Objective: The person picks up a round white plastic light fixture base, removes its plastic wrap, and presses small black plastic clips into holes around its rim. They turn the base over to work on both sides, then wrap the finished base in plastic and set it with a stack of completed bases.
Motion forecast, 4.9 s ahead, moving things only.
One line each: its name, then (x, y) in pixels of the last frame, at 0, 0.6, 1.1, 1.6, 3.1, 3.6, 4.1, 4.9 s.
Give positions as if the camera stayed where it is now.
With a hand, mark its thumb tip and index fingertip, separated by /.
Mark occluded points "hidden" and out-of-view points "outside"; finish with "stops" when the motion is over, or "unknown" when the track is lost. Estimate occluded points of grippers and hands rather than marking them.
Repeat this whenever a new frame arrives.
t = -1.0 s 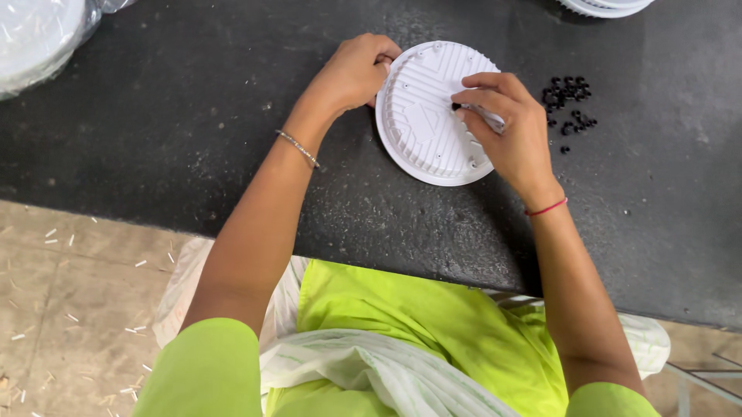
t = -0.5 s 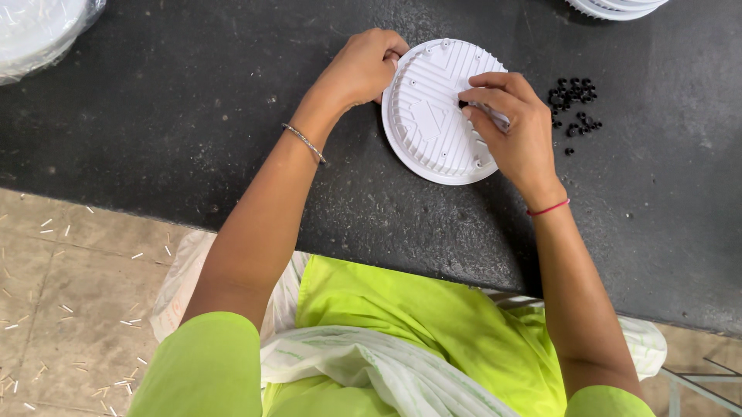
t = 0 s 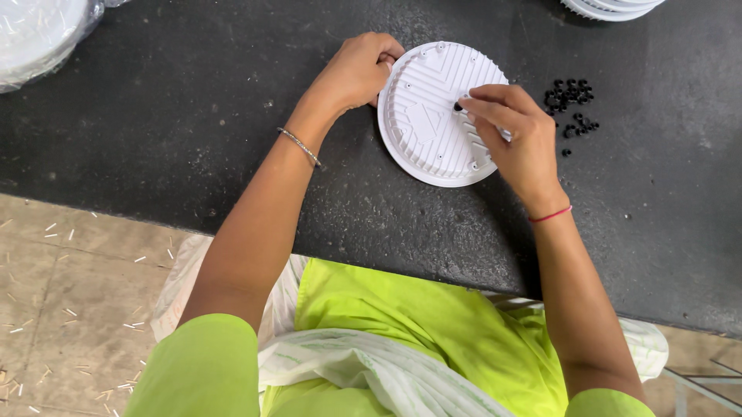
round white ribbed fixture base: (443, 114) (439, 115) (444, 112) (334, 111) outside outside hidden hidden
small black plastic clip: (458, 107) (456, 108) (455, 105) (350, 121) hidden hidden hidden hidden
round white ribbed fixture base: (30, 29) (30, 29) (30, 29) (30, 29) (30, 29) (30, 29) (30, 29) outside
clear plastic wrap: (37, 36) (37, 36) (37, 36) (37, 36) (37, 36) (37, 36) (37, 36) (18, 12)
left hand: (387, 58)/(401, 61) (387, 59)/(399, 59) (403, 46)/(405, 65) (259, 90)/(253, 83) (375, 182)/(357, 151) (376, 184)/(360, 153) (379, 179)/(363, 151) outside
right hand: (477, 120)/(465, 101) (479, 124)/(457, 117) (560, 99)/(562, 54) (550, 105)/(544, 77) outside outside (645, 20)/(637, 36) (603, 58)/(601, 47)

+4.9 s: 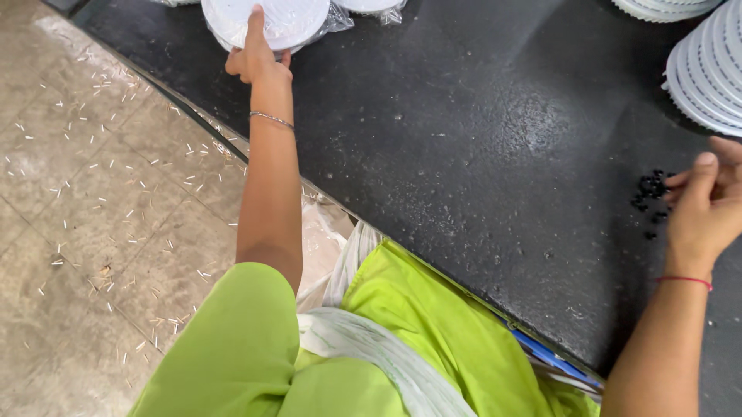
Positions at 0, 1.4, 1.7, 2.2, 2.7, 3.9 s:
round white ribbed fixture base: (267, 16) (577, 152) (567, 155) (574, 153) (557, 153) (544, 174)
clear plastic wrap: (276, 21) (576, 159) (567, 163) (579, 160) (569, 157) (558, 169)
left hand: outside/(231, 40) (595, 199)/(625, 114) (597, 170)/(606, 145) (583, 128)/(592, 124) (619, 136)/(603, 118) (638, 134)/(622, 132)
right hand: (707, 158)/(708, 149) (606, 174)/(634, 117) (613, 166)/(623, 151) (632, 156)/(639, 157) (618, 168)/(632, 138) (600, 176)/(603, 164)

